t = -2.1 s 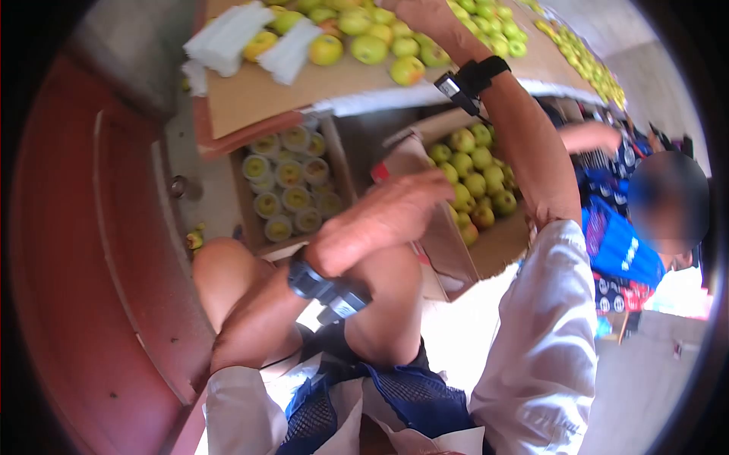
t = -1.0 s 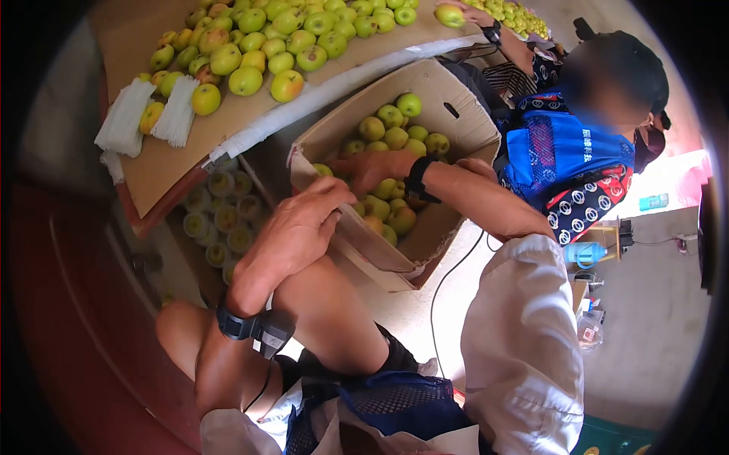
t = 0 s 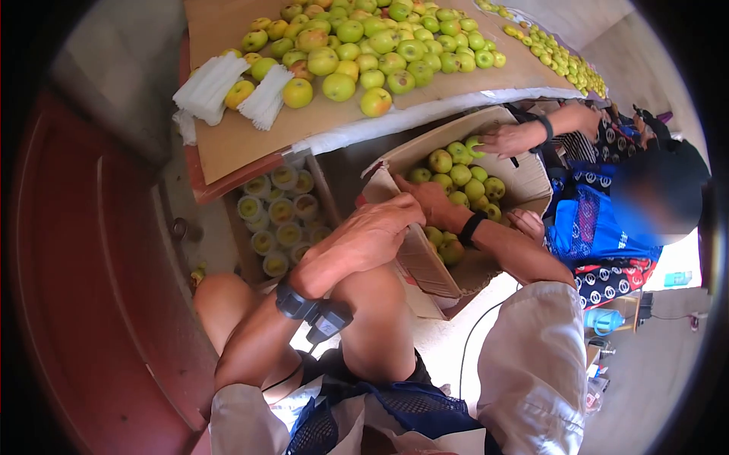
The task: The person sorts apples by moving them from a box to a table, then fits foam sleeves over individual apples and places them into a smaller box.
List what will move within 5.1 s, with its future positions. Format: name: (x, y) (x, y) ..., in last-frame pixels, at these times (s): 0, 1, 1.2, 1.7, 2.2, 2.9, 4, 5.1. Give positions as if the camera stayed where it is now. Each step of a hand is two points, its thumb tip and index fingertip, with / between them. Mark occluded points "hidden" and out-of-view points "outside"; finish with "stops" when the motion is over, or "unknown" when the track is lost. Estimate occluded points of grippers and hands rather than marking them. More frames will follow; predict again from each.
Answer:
green apple: hidden (448, 142) (455, 111) (381, 42) (336, 47) stops
green apple: hidden (446, 183) (443, 154) (394, 81) (366, 60) stops
yellow-green apple: hidden hidden hidden hidden hidden (442, 167) (446, 151) outside
green apple: hidden hidden hidden hidden hidden hidden (446, 182) (383, 34)
left hand: (403, 233)/(418, 220) (402, 235)/(416, 222) (400, 243)/(415, 229) (390, 269)/(405, 259) (388, 266)/(404, 256) (400, 240)/(418, 233) (401, 232)/(416, 219) (386, 243)/(408, 230)
right hand: (402, 217)/(395, 181) (440, 164)/(444, 136) (444, 128)/(444, 113) (373, 57)/(393, 33) (373, 51)/(386, 29) (441, 174)/(449, 156) (438, 165)/(452, 141) (369, 13)/outside

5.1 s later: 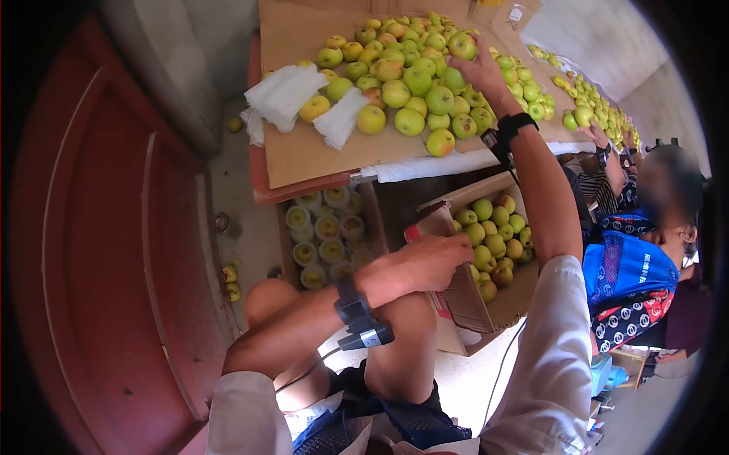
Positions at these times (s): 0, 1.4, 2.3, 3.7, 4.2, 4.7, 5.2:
yellow-green apple: hidden hidden hidden (487, 205) (513, 163) (489, 64) hidden
green apple: hidden hidden hidden (482, 220) (510, 197) (480, 83) hidden
left hand: (449, 269)/(468, 260) (460, 274)/(469, 268) (460, 252)/(467, 247) (460, 262)/(467, 255) (461, 258)/(469, 253) (460, 248)/(467, 243) (452, 248)/(463, 245)
right hand: (447, 56)/(469, 35) (497, 208)/(507, 175) (469, 244)/(481, 214) (478, 235)/(487, 206) (510, 180)/(510, 153) (479, 67)/(486, 64) (472, 56)/(480, 54)

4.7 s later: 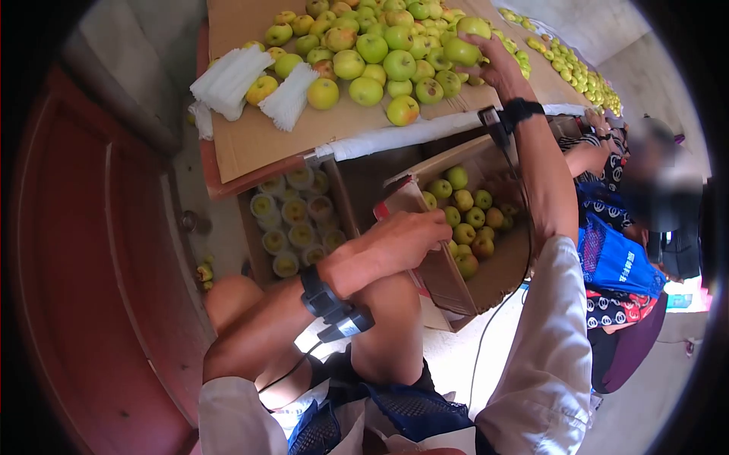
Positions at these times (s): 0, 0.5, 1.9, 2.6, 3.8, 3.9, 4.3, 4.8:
green apple: hidden hidden hidden hidden hidden hidden (443, 176) (323, 125)
red-blushed apple: hidden hidden hidden hidden hidden hidden (454, 199) (340, 138)
left hand: (433, 248)/(441, 241) (425, 248)/(436, 245) (440, 260)/(449, 254) (446, 256)/(457, 250) (427, 270)/(435, 266) (425, 271)/(434, 267) (421, 267)/(435, 265) (424, 258)/(434, 256)
right hand: (461, 34)/(469, 29) (452, 18)/(461, 16) (453, 271)/(428, 239) (455, 297)/(415, 261) (435, 252)/(427, 216) (443, 249)/(436, 210) (445, 216)/(436, 156) (346, 154)/(307, 114)

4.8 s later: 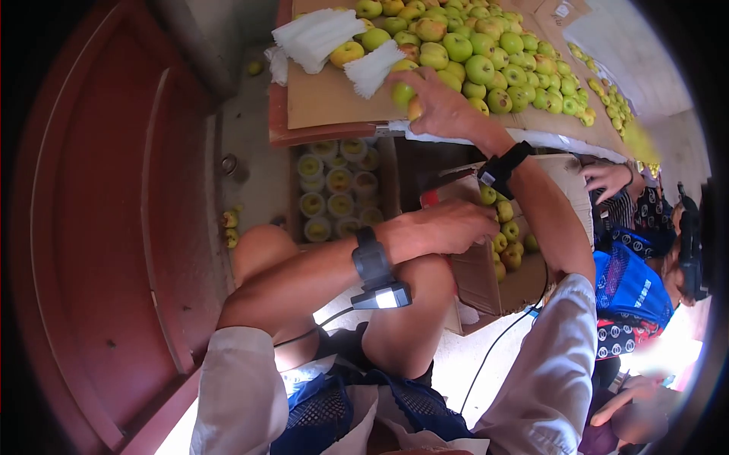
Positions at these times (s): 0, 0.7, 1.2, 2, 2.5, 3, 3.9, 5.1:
yellow-green apple: hidden hidden hidden hidden hidden hidden (481, 203) (495, 78)
red-blushed apple: hidden hidden hidden hidden hidden hidden (495, 224) (518, 119)
left hand: (475, 239)/(485, 238) (471, 235)/(485, 233) (474, 237)/(485, 237) (478, 239)/(490, 238) (481, 258)/(493, 257) (478, 255)/(491, 257) (484, 237)/(496, 233) (477, 241)/(490, 241)
right hand: (419, 126)/(392, 80) (395, 34)/(373, 5) (419, 20)/outside (509, 209)/(508, 196) (476, 211)/(483, 194) (482, 213)/(475, 200) (480, 194)/(469, 199) (499, 72)/(481, 69)

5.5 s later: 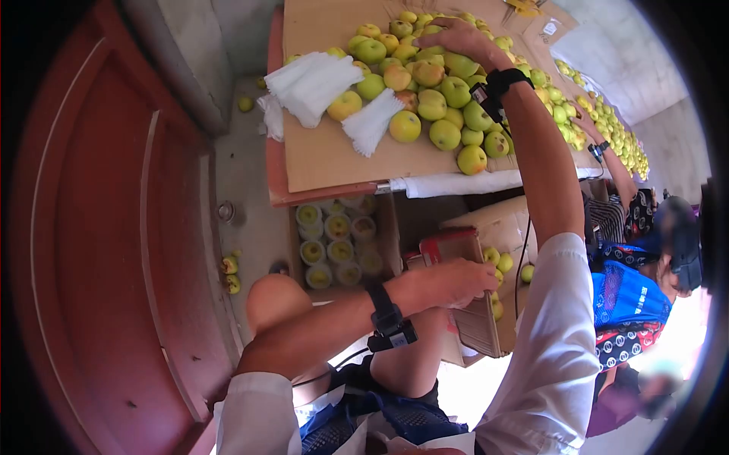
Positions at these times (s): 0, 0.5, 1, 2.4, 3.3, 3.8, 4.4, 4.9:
blemished yellow-green apple: hidden hidden hidden (483, 278) (473, 191) (434, 168) (444, 169) (440, 163)
left hand: (475, 296)/(485, 292) (472, 283)/(494, 282) (479, 280)/(496, 279) (490, 310)/(488, 298) (483, 322)/(482, 308) (483, 325)/(483, 310) (483, 328)/(482, 312) (488, 325)/(486, 310)
right hand: (418, 42)/(434, 26) (420, 42)/(433, 26) (426, 29)/(433, 25) (486, 279)/(485, 259) (471, 212)/(471, 171) (441, 186)/(445, 147) (447, 189)/(459, 150) (496, 279)/(504, 283)

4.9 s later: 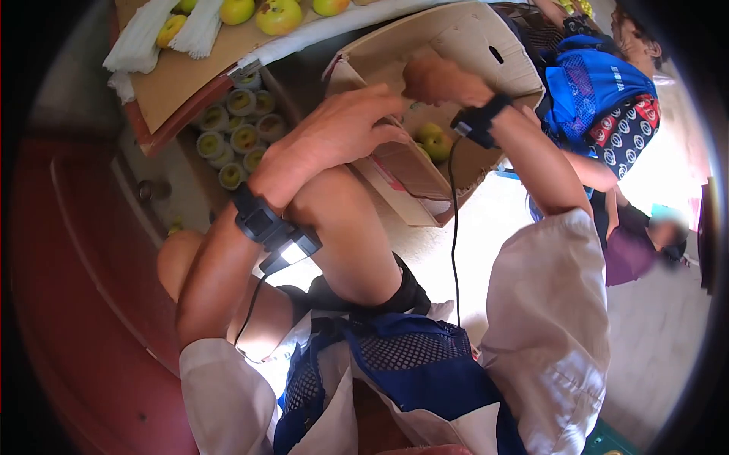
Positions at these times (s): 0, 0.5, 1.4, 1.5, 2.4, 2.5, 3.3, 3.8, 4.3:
yellow-green apple: hidden hidden hidden hidden hidden hidden (385, 1) outside outside
yellow-green apple: hidden hidden (408, 127) (408, 124) (403, 121) (405, 108) outside outside hidden
green apple: hidden hidden (428, 125) (428, 125) (429, 126) (427, 113) outside outside outside
left hand: (402, 134)/(394, 120) (390, 115)/(378, 105) (391, 114)/(380, 102) (393, 114)/(381, 101) (394, 112)/(384, 103) (392, 112)/(382, 103) (393, 120)/(383, 108) (393, 121)/(384, 104) (380, 121)/(392, 99)
right hand: (408, 93)/(424, 95) (423, 141)/(427, 136) (417, 148)/(408, 131) (410, 142)/(408, 128) (409, 144)/(403, 124) (411, 133)/(408, 113) outside outside unknown

